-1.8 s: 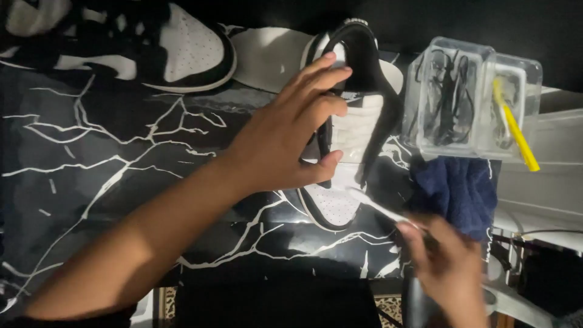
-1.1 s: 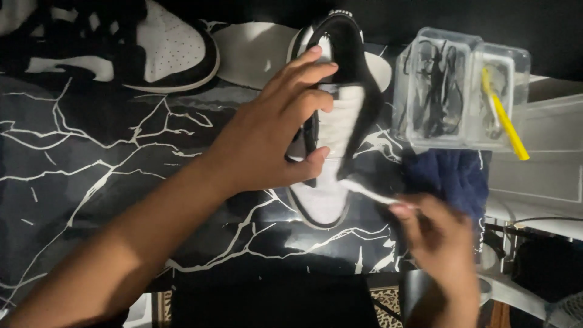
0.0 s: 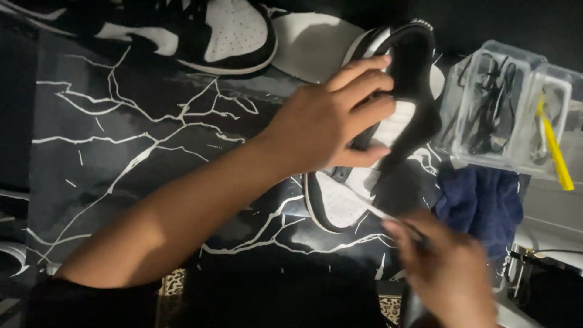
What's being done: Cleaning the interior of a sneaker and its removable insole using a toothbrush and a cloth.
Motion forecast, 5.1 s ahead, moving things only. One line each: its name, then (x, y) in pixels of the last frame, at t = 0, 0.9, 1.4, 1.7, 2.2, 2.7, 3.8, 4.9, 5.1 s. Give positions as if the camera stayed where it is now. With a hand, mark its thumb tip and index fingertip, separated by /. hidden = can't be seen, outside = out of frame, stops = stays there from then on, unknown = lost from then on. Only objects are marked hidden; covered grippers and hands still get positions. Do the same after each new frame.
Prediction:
white and green toothbrush: (375, 211) (379, 210) (373, 203) (397, 208) (403, 213) (384, 215) (381, 226) (560, 153) (560, 153)
dark blue cloth: (480, 208) (480, 208) (480, 208) (480, 208) (480, 208) (480, 208) (480, 208) (480, 208) (474, 194)
left hand: (388, 147)/(380, 113) (349, 126)/(354, 108) (357, 130)/(357, 115) (367, 135)/(366, 114) (363, 134)/(387, 132) (362, 136)/(383, 125) (365, 140)/(386, 126) stops
right hand: (391, 230)/(393, 223) (385, 226)/(391, 225) (373, 219)/(380, 218) (404, 234)/(406, 231) (415, 244)/(414, 239) (380, 241)/(376, 241) (393, 246)/(387, 235) (463, 199)/(527, 189) (468, 210)/(488, 181)

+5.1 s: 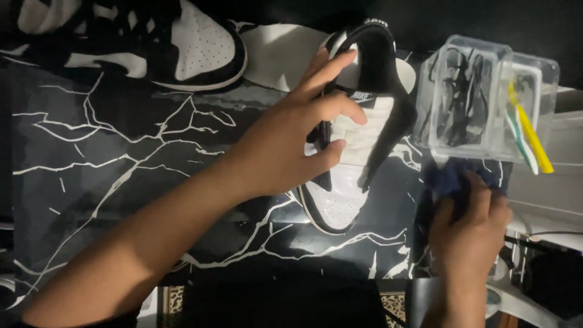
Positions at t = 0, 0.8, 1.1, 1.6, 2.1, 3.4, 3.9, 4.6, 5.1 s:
dark blue cloth: (455, 187) (359, 234) (327, 206) (404, 224) (366, 240) (379, 185) (376, 201) (377, 254) (371, 228)
right hand: (453, 202)/(469, 172) (358, 263)/(347, 223) (309, 222)/(309, 188) (397, 236)/(391, 207) (357, 260)/(356, 231) (367, 205)/(370, 172) (361, 222)/(347, 195) (371, 279)/(355, 251) (364, 267)/(351, 247)

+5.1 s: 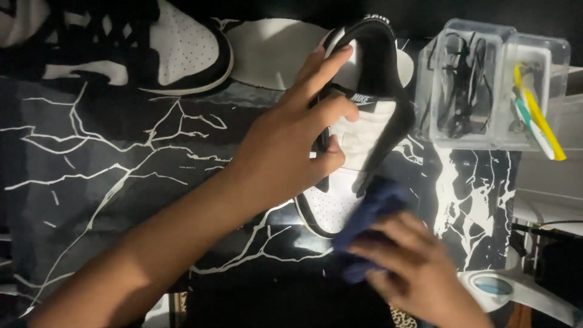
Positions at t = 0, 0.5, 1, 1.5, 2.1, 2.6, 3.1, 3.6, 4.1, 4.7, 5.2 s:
black and white sneaker without laces: (357, 130) (356, 131) (352, 133) (354, 136) (391, 153) (363, 164) (354, 166) (352, 170) (353, 179) (308, 212) (106, 155)
dark blue cloth: (369, 228) (381, 240) (465, 190) (483, 194) stops
left hand: (328, 141)/(347, 127) (326, 143)/(346, 128) (333, 143)/(348, 125) (328, 156)/(339, 64) (360, 188)/(407, 130) (379, 214)/(372, 201) outside (391, 215)/(376, 203) (390, 197)/(366, 147) (258, 181)/(267, 146) outside
right hand: (363, 268)/(349, 248) (380, 269)/(363, 243) (448, 206)/(487, 173) (342, 179)/(368, 138) (420, 190)/(405, 150) (395, 193)/(379, 169) (375, 202)/(377, 183) (368, 205)/(378, 186) (398, 200)/(365, 186) (387, 224)/(354, 161) (356, 193)/(350, 178)

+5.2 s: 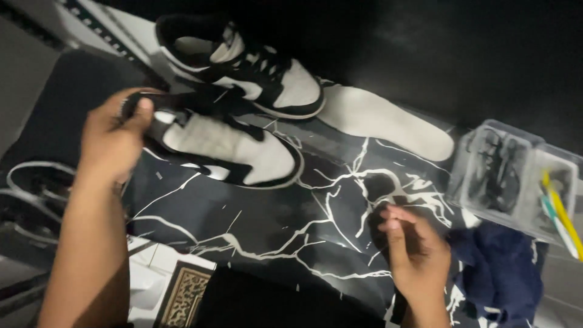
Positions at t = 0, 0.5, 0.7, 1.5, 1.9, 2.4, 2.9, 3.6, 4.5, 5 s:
black and white sneaker without laces: (214, 143) (221, 122) stops
white and green toothbrush: (558, 221) (558, 221) (558, 221) (558, 221) (558, 221) (558, 221) (551, 201) outside (509, 204) (505, 222)
white insole: (384, 120) (384, 120) (384, 120) (365, 198) (359, 193) (366, 219) (375, 227) stops
left hand: (149, 101)/(157, 97) (135, 69)/(144, 66) (131, 82)/(129, 71) (363, 292)/(357, 195) (327, 210)/(340, 170) (330, 229)/(340, 191) (327, 251)/(353, 203) (318, 243)/(339, 202) (318, 239)/(338, 202) (318, 238)/(337, 202)
right hand: (393, 221)/(390, 210) (401, 215)/(415, 192) (388, 160)/(400, 130) (377, 215)/(380, 188) (494, 259)/(491, 257) (501, 263)/(532, 250) (576, 223)/(570, 232) outside (536, 229)/(532, 228) (538, 247)/(524, 243)

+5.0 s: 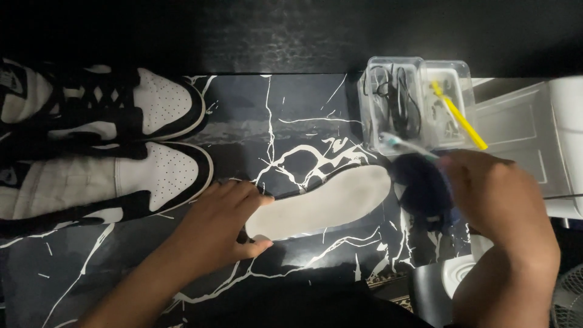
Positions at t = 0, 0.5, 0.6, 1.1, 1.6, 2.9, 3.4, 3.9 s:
white and green toothbrush: (419, 150) (382, 183) (368, 189) (372, 181) (356, 181) (464, 135) (469, 125) (411, 149)
white insole: (320, 206) (312, 198) (312, 196) stops
left hand: (266, 245)/(269, 201) (262, 240)/(272, 189) (262, 238)/(271, 190) (289, 230)/(303, 198) (288, 229)/(302, 198) stops
right hand: (449, 164)/(440, 162) (401, 203)/(391, 197) (382, 209)/(382, 203) (385, 203)/(385, 200) (371, 200)/(371, 190) (468, 152)/(474, 150) (495, 151)/(500, 152) (432, 156)/(434, 169)

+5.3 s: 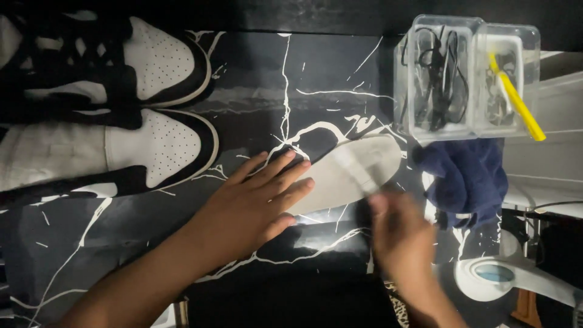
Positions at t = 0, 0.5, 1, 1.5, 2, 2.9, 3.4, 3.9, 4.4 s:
white and green toothbrush: (364, 179) (380, 182) (389, 184) (525, 123) (516, 119) (487, 143) (449, 122) (412, 173) (392, 180)
right hand: (377, 204)/(381, 201) (395, 208)/(396, 204) (404, 212)/(402, 204) (550, 158)/(531, 158) (506, 139)/(516, 146) (512, 159)/(524, 158) (475, 139)/(474, 141) (423, 201)/(429, 195) (402, 206)/(402, 201)

